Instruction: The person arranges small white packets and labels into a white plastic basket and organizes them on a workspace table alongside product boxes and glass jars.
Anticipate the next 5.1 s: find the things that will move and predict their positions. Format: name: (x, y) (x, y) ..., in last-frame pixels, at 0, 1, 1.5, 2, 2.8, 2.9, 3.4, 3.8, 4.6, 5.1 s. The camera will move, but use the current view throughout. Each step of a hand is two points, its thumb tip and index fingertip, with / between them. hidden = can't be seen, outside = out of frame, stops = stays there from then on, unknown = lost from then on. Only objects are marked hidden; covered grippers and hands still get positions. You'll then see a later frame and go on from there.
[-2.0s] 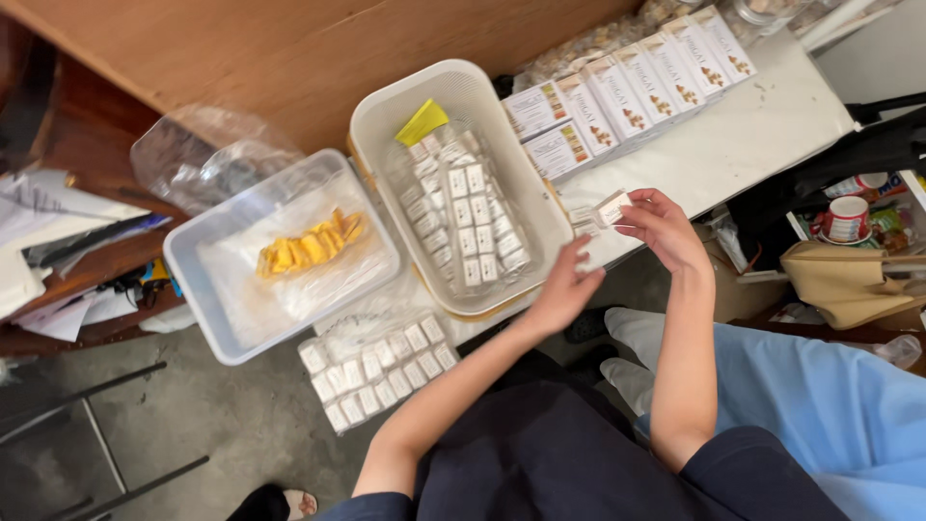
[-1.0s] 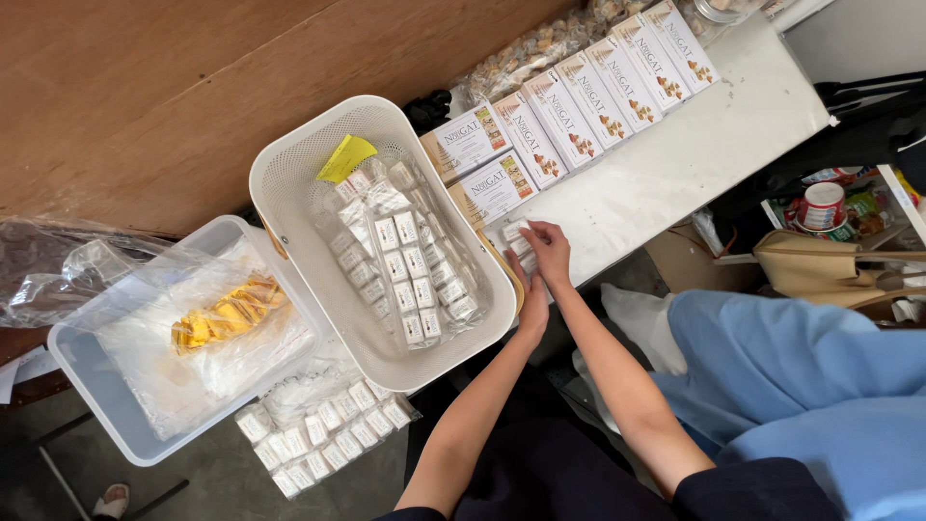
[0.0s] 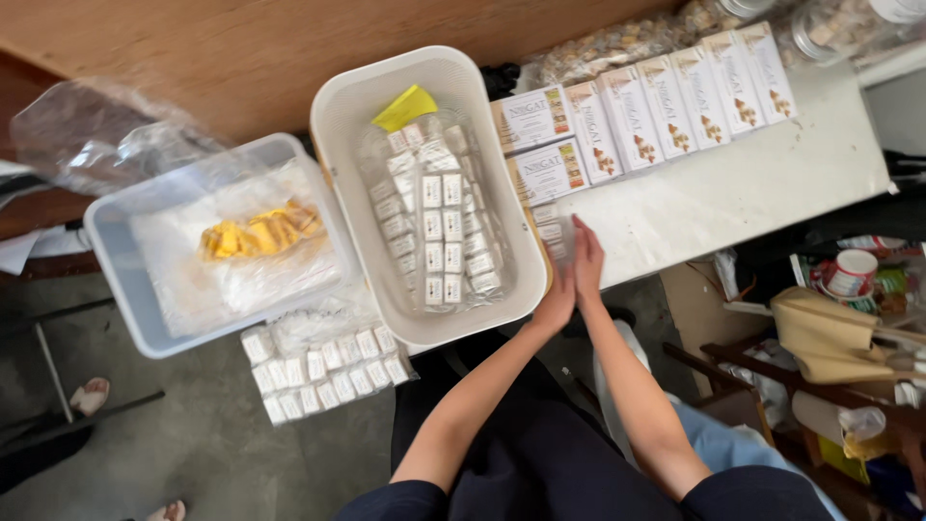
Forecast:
large clear bag of white packets with handwriting: (326, 365) (322, 361) (302, 374) (308, 373) (301, 376) (307, 370) stops
left hand: (570, 264)/(548, 245) (278, 332)/(273, 316) (279, 338)/(277, 319) (280, 337)/(270, 329) (284, 344)/(272, 344) (289, 343)/(276, 340) (288, 336)/(286, 325) (293, 342)/(291, 343) (304, 337)/(302, 333) (307, 338)/(302, 333)
right hand: (581, 229)/(575, 216) (335, 319)/(336, 308) (335, 326)/(334, 332) (332, 325)/(327, 318) (308, 343)/(329, 333) (326, 336)/(328, 318) (328, 331)/(329, 326) (303, 341)/(299, 340) (297, 346)/(299, 343) (301, 346)/(306, 342)

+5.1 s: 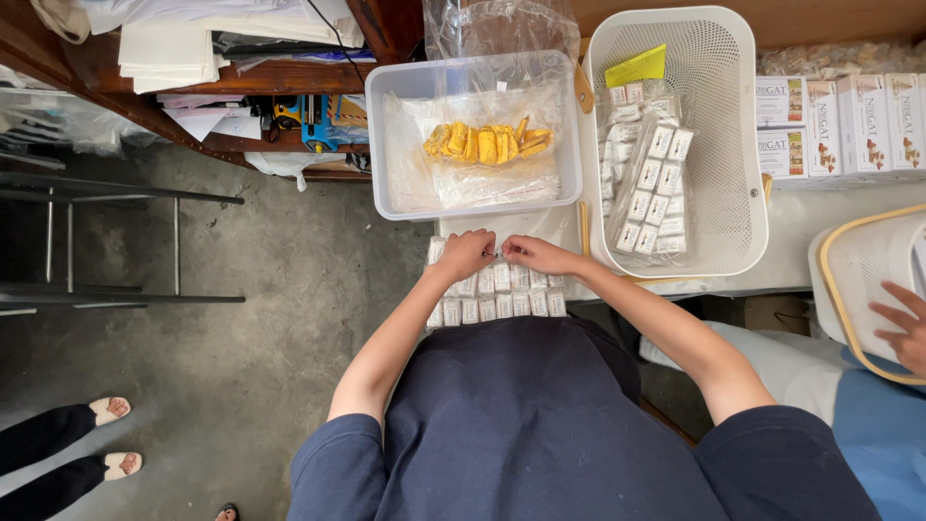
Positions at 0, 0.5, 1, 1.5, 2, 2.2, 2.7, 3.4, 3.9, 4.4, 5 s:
large clear bag of white packets with handwriting: (495, 291) (494, 292) (497, 293) (496, 295) (494, 293) (495, 291) (495, 287) (491, 268) stops
left hand: (491, 259)/(488, 253) (493, 268)/(493, 267) (502, 274)/(496, 269) (501, 271)/(497, 267) (500, 269)/(496, 264) (497, 271)/(507, 257) (500, 299)/(509, 285) (442, 265)/(425, 238) (459, 268)/(457, 241) (659, 182)/(668, 165) (643, 166)/(622, 163)
right hand: (505, 259)/(505, 258) (502, 257)/(504, 250) (506, 267)/(505, 266) (507, 272)/(504, 266) (525, 289)/(505, 276) (533, 279)/(515, 260) (525, 282)/(508, 273) (537, 249)/(542, 224) (548, 270)/(533, 256) (669, 180)/(696, 165) (678, 171)/(685, 171)

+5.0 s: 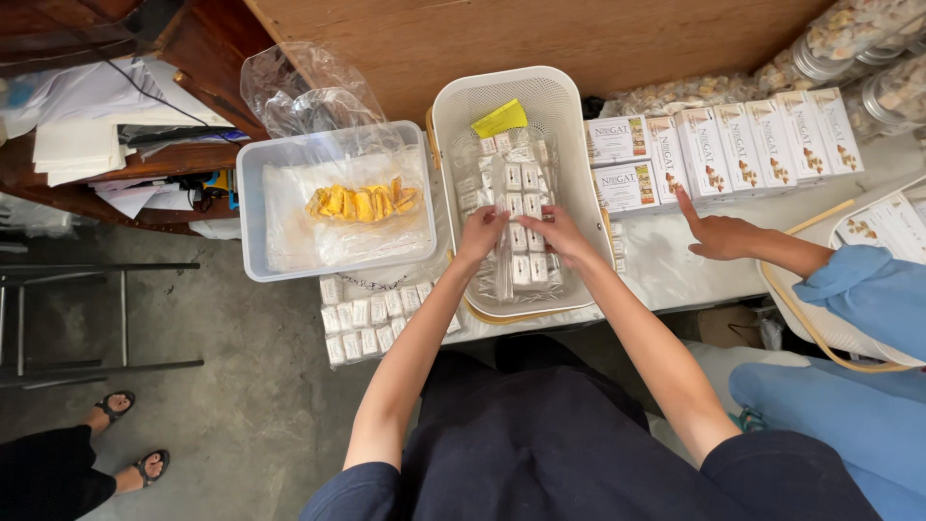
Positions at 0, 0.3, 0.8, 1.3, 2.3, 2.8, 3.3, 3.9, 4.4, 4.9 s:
narrow clear bag of eight white packets: (524, 224) (506, 232) (375, 316) (344, 340) (372, 321) (361, 314) (346, 324) (357, 346) (372, 346) (382, 338)
left hand: (507, 210)/(495, 208) (491, 221)/(486, 201) (356, 289)/(377, 283) (320, 331)/(320, 343) (314, 327)/(315, 320) (310, 317)/(316, 316) (303, 313)/(288, 296) (352, 333)/(348, 326) (359, 333)/(356, 329) (332, 330)/(348, 313)
right hand: (520, 216)/(541, 212) (501, 226)/(532, 214) (422, 288)/(428, 260) (365, 355)/(375, 330) (383, 309)/(387, 311) (376, 340)/(367, 319) (358, 332)/(355, 318) (355, 332)/(359, 325) (358, 309)/(366, 317) (394, 305)/(394, 310)

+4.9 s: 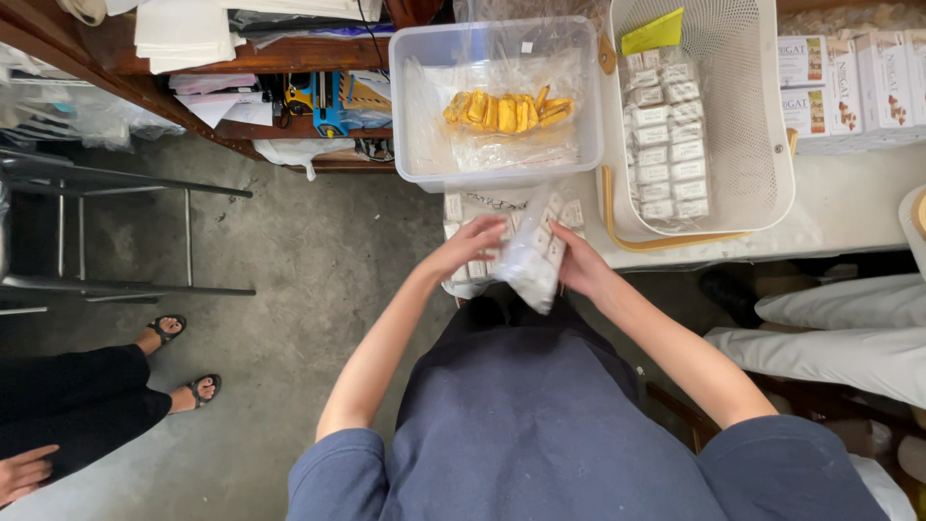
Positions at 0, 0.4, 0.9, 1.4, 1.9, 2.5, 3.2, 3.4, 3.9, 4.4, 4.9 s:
narrow clear bag of eight white packets: (532, 249) (523, 228) stops
left hand: (507, 227)/(506, 217) (488, 228)/(485, 209) (510, 229)/(507, 209) (511, 223)/(513, 212) (506, 222)/(514, 214) (501, 223)/(514, 212) (525, 217)/(515, 214) (521, 210)/(517, 213) (517, 209)/(512, 211) (507, 215)/(518, 213) (523, 218)/(518, 216)
right hand: (548, 215)/(533, 225) (542, 225)/(542, 234) (534, 224)/(536, 204) (532, 221)/(533, 213) (540, 214)/(527, 214) (546, 225)/(525, 212) (530, 237)/(526, 210) (522, 252)/(528, 209) stops

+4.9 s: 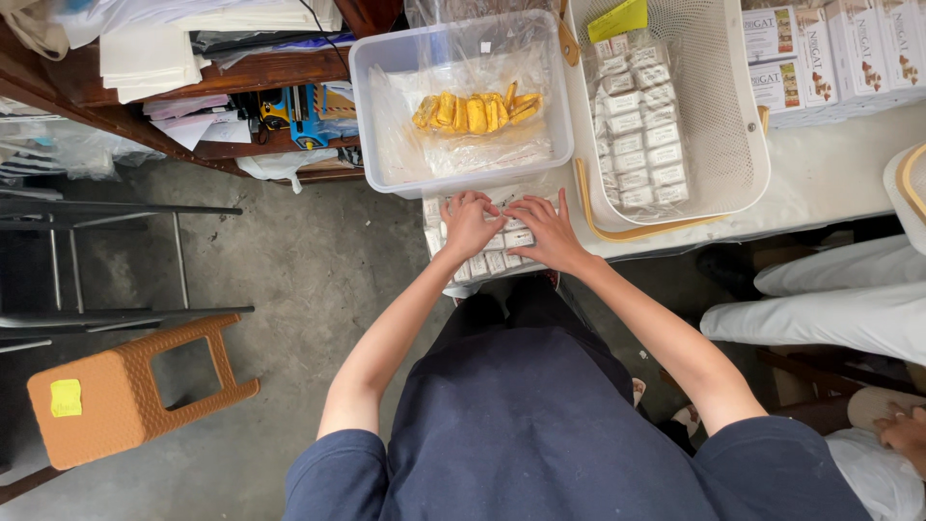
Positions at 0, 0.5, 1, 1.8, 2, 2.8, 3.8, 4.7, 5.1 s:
right hand: (504, 253)/(504, 212) (504, 253)/(504, 213) (508, 251)/(506, 214) (504, 251)/(503, 211) (501, 250)/(505, 212) (501, 250)/(504, 222) (493, 219)/(499, 221) (503, 196)/(504, 195) (505, 232)/(509, 206)

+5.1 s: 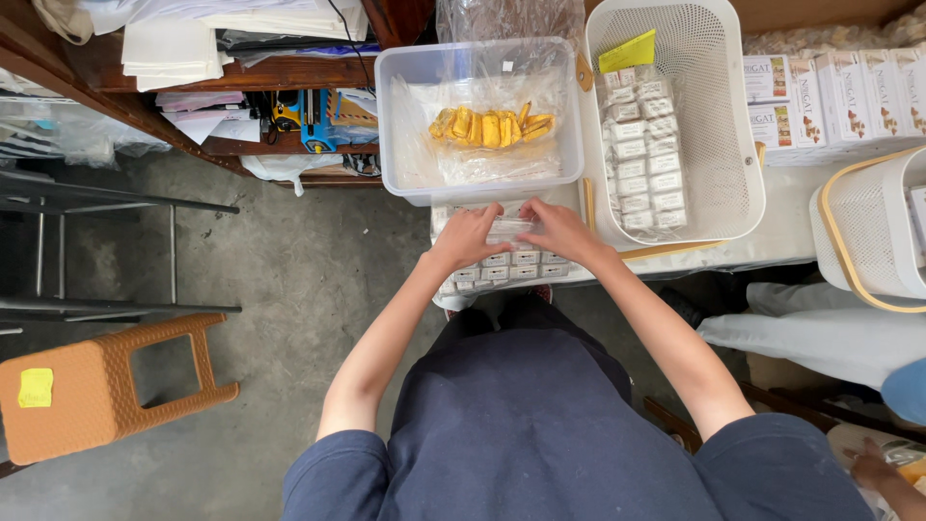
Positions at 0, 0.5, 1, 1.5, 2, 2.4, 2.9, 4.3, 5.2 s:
left hand: (514, 245)/(500, 217) (501, 236)/(495, 225) (501, 225)/(500, 227) (496, 243)/(491, 251) (500, 249)/(495, 254) (517, 265)/(504, 242) (508, 261)/(507, 241) (507, 252)/(513, 244) (474, 282)/(438, 220)
right hand: (516, 241)/(522, 217) (507, 244)/(510, 217) (516, 242)/(513, 225) (514, 219)/(509, 218) (514, 215)/(510, 216) (515, 204)/(512, 212) (515, 205)/(518, 213) (503, 236)/(495, 243) (471, 245)/(464, 240)

